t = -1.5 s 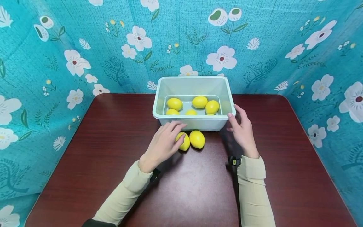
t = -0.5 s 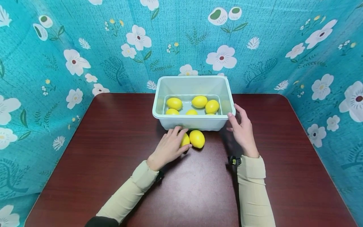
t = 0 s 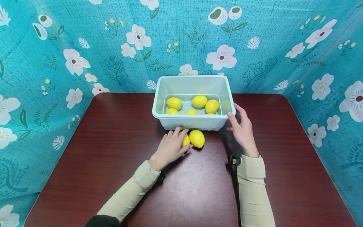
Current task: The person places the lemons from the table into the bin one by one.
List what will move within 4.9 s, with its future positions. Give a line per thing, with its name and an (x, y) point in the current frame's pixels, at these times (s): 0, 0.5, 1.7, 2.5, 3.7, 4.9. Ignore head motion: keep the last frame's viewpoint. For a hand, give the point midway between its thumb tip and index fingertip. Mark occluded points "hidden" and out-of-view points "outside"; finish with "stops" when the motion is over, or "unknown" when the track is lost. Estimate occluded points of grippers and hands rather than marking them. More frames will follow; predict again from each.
left hand: (192, 138) (192, 139) (186, 143) stops

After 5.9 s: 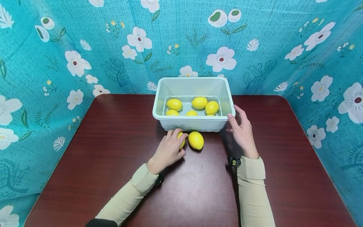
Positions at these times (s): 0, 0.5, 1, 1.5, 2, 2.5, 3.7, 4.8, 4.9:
yellow lemon: (179, 141) (179, 140) (180, 140) (180, 140) (180, 139) (181, 138) (181, 129) (181, 122) (181, 121)
left hand: (187, 142) (188, 141) (188, 141) (188, 141) (188, 140) (189, 139) (189, 131) (188, 124) (189, 123)

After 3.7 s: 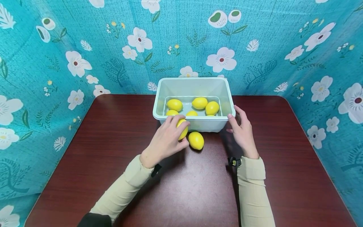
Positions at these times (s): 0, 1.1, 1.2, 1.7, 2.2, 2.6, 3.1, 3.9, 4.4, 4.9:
yellow lemon: (181, 129) (181, 122) (181, 121) (181, 116) (180, 111) (180, 107) (181, 100) (183, 93) (183, 95) (186, 97)
left hand: (189, 131) (188, 124) (189, 123) (189, 119) (188, 114) (188, 110) (190, 103) (191, 95) (191, 95) (193, 98)

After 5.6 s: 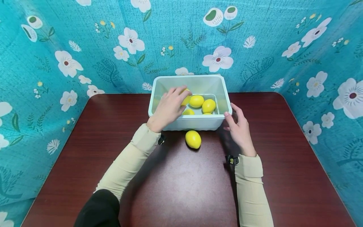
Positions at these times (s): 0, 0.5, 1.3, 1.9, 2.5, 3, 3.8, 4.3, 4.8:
yellow lemon: (183, 98) (184, 98) (184, 106) stops
left hand: (191, 100) (192, 100) (190, 95) (195, 102) (205, 115) (210, 129) (210, 140) (206, 143) (206, 142)

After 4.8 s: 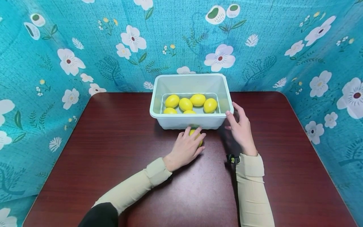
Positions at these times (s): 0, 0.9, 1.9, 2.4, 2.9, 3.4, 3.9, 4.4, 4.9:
left hand: (207, 141) (207, 143) (206, 151) (203, 149) (201, 148) stops

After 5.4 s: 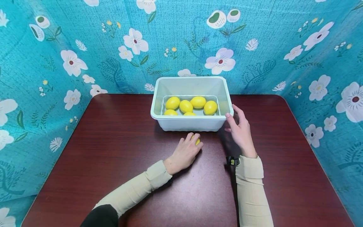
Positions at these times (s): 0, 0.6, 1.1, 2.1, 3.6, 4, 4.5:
yellow lemon: (193, 143) (195, 140) (196, 139) (197, 136) (199, 133) (199, 131) (200, 126)
left hand: (200, 149) (201, 148) (201, 148) (202, 146) (206, 141) (206, 140) (206, 134)

